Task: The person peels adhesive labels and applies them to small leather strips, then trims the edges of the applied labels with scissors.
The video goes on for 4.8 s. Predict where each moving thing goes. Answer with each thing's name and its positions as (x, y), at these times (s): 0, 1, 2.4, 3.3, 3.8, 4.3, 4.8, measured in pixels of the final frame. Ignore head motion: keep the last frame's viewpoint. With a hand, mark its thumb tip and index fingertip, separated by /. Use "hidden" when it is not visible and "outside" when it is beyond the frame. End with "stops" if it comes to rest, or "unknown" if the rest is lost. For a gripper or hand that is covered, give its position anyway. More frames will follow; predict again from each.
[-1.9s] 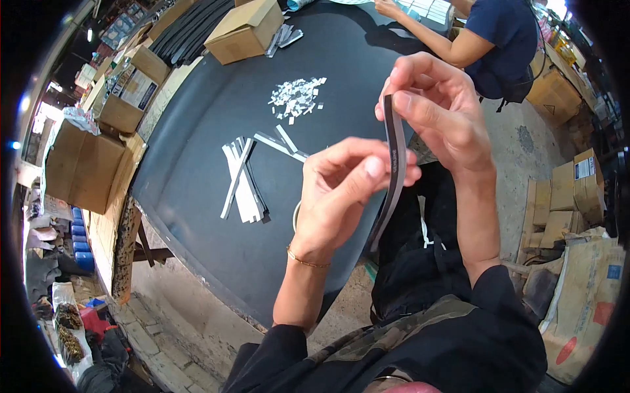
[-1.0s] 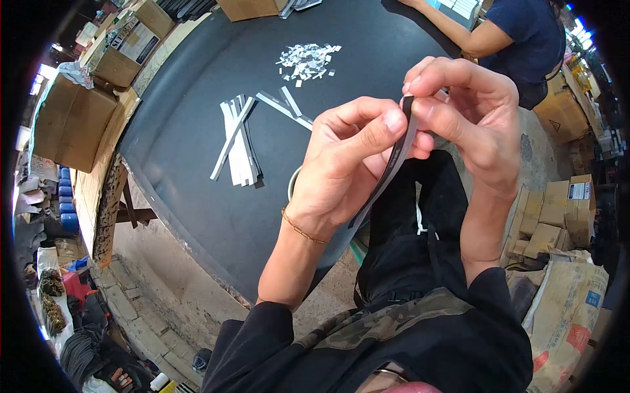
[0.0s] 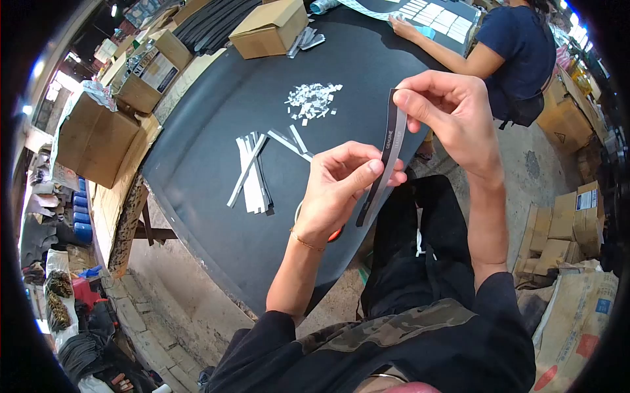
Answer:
long black and grey label strip: (388, 160) (368, 164) (254, 143) (297, 150) (299, 148) stops
short black and grey label strip: hidden hidden (285, 104) (296, 121) (300, 120) stops
left hand: (376, 162)/(386, 157) (362, 156)/(363, 152) (246, 136)/(247, 132) (284, 131)/(289, 129) (289, 134)/(293, 129) stops
right hand: (398, 97)/(393, 97) (368, 111)/(367, 109) (284, 117)/(283, 112) (294, 120)/(296, 121) (297, 118)/(298, 119) stops

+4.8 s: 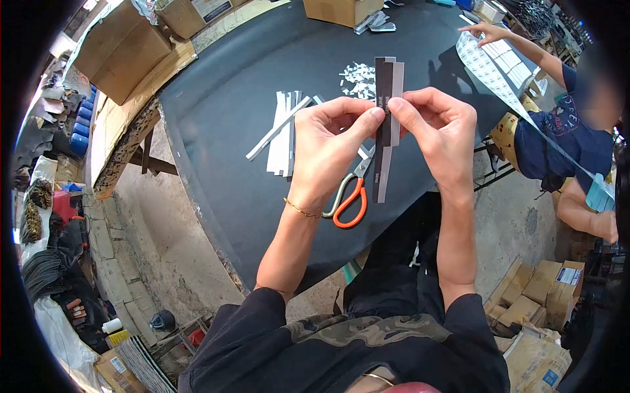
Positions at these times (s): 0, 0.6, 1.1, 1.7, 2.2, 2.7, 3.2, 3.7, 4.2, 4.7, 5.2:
long black and grey label strip: (382, 132) (382, 131) (383, 134) (384, 134) (388, 167) (432, 95) (372, 121) (365, 115) (373, 113) (374, 116) (381, 117)
short black and grey label strip: (394, 104) (393, 104) (394, 106) (397, 107) (413, 147) (439, 114) (434, 126) (423, 127) (430, 128) stops
left hand: (378, 112)/(380, 109) (377, 110)/(381, 108) (382, 115)/(382, 110) (382, 115)/(383, 111) (400, 145)/(398, 142) (446, 205)/(436, 167) (402, 121)/(410, 123) (391, 113)/(400, 127) (389, 112)/(388, 90) (390, 114)/(389, 102) (406, 121)/(403, 99)
right hand: (395, 104)/(394, 103) (394, 104)/(393, 103) (395, 105)/(394, 105) (397, 107)/(396, 109) (427, 130)/(418, 101) (464, 104)/(468, 79) (456, 125)/(471, 102) (449, 129)/(456, 108) stops

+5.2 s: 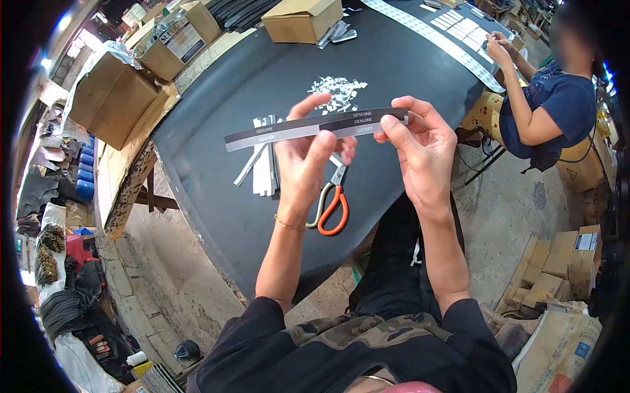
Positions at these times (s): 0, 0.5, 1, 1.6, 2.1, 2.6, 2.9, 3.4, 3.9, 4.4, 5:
long black and grey label strip: (313, 126) (305, 131) (301, 131) (285, 136) (235, 139) (218, 144) (225, 137) (278, 100) (316, 83) (309, 87) (311, 87)
short black and grey label strip: (363, 126) (355, 128) (351, 128) (323, 136) (271, 130) (253, 130) (256, 130) (324, 95) (358, 82) (354, 85) (354, 85)
scissors with orange and green handles: (335, 190) (335, 190) (335, 190) (335, 190) (329, 190) (368, 193) (385, 194) (424, 140) (410, 121) (401, 123) (401, 121)
left hand: (329, 123)/(333, 104) (339, 123)/(349, 131) (340, 126)/(346, 129) (344, 124)/(347, 129) (289, 112)/(294, 112) (269, 113)/(276, 113) (277, 115)/(280, 115) (345, 80)/(350, 84) (382, 73)/(384, 80) (377, 76)/(378, 82) (375, 76)/(378, 81)
right hand: (387, 121)/(390, 102) (378, 123)/(381, 106) (387, 122)/(392, 101) (363, 126)/(368, 107) (317, 219)/(317, 206) (386, 208)/(381, 176) (403, 217)/(393, 181) (417, 164)/(403, 131) (410, 150)/(388, 118) (400, 148)/(382, 119) (389, 142)/(386, 122)

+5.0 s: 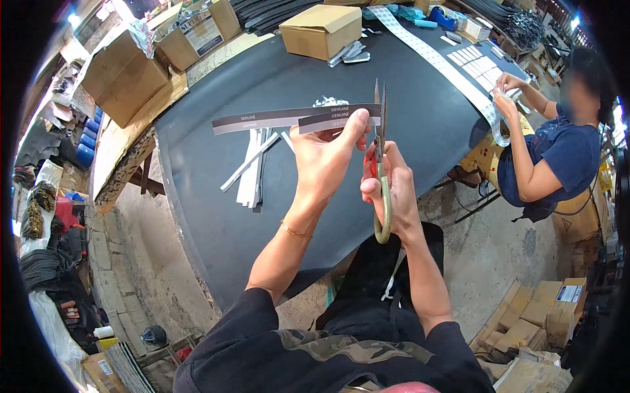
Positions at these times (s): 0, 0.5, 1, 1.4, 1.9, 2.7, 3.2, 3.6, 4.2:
long black and grey label strip: (295, 116) (291, 115) (264, 110) (272, 108) (292, 107) (395, 107) (398, 115) (399, 120) (403, 124)
short black and grey label strip: (340, 120) (334, 115) (304, 104) (314, 106) (336, 114) (359, 105) (359, 109) stops
scissors with orange and green handles: (380, 165) (374, 156) (340, 177) (344, 190) stops
left hand: (363, 113)/(366, 118) (357, 109)/(357, 114) (322, 96)/(324, 100) (333, 99)/(335, 104) (366, 117)/(366, 118) (337, 107)/(343, 119) (336, 111)/(341, 118) (336, 110)/(342, 105) (336, 110)/(338, 104)
right hand: (361, 186)/(370, 160) (355, 174)/(363, 162) (329, 183)/(352, 159) (355, 196)/(345, 177) (322, 122)/(298, 70) (397, 111)/(405, 88) (396, 117)/(405, 95) (400, 121)/(403, 97) (399, 124)/(399, 99)

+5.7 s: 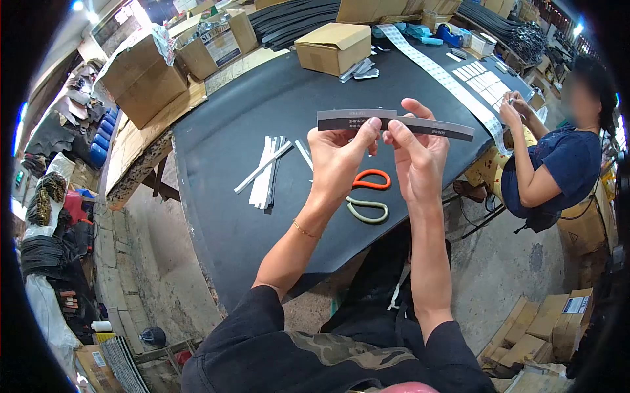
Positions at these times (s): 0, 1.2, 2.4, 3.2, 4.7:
long black and grey label strip: (397, 125) (323, 91) (309, 89) (320, 87) (343, 98)
short black and grey label strip: (356, 117) (282, 99) (270, 99) (274, 99) (305, 101)
scissors with orange and green handles: (354, 194) (350, 195) (346, 170) (369, 177) (351, 159)
left hand: (375, 124)/(378, 125) (308, 96)/(314, 99) (293, 94)/(301, 97) (296, 93)/(303, 99) (330, 102)/(334, 106)
right hand: (394, 125)/(402, 102) (370, 203)/(352, 181) (342, 194)/(337, 171) (349, 178)/(353, 173) (335, 173)/(341, 153)

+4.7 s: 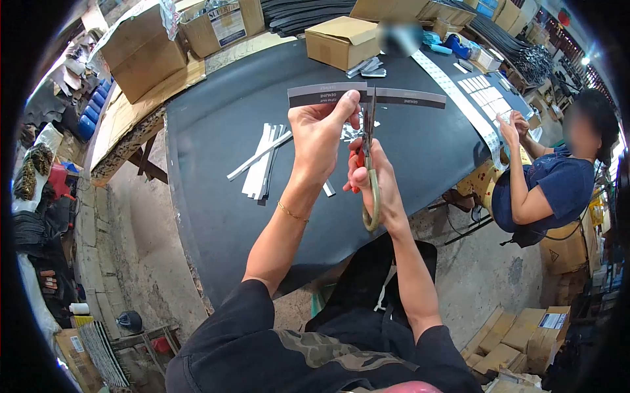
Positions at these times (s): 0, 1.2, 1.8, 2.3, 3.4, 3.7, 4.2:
long black and grey label strip: (368, 95) (372, 97) (373, 96) (373, 96) (379, 101) (379, 101) (387, 107)
short black and grey label strip: (327, 92) (332, 93) (334, 94) (334, 93) (340, 96) (341, 96) (352, 103)
scissors with orange and green handles: (368, 160) (370, 155) (371, 153) (372, 155) (377, 156) (377, 156) (384, 160)
left hand: (354, 98)/(357, 102) (357, 99)/(361, 101) (359, 97)/(362, 100) (359, 100)/(362, 102) (364, 102)/(367, 104) (364, 102)/(368, 105) (374, 107)/(377, 111)
right hand: (352, 173)/(352, 151) (360, 165)/(353, 147) (362, 163)/(355, 147) (363, 164)/(355, 148) (366, 165)/(361, 151) (366, 163)/(362, 152) (373, 166)/(369, 158)

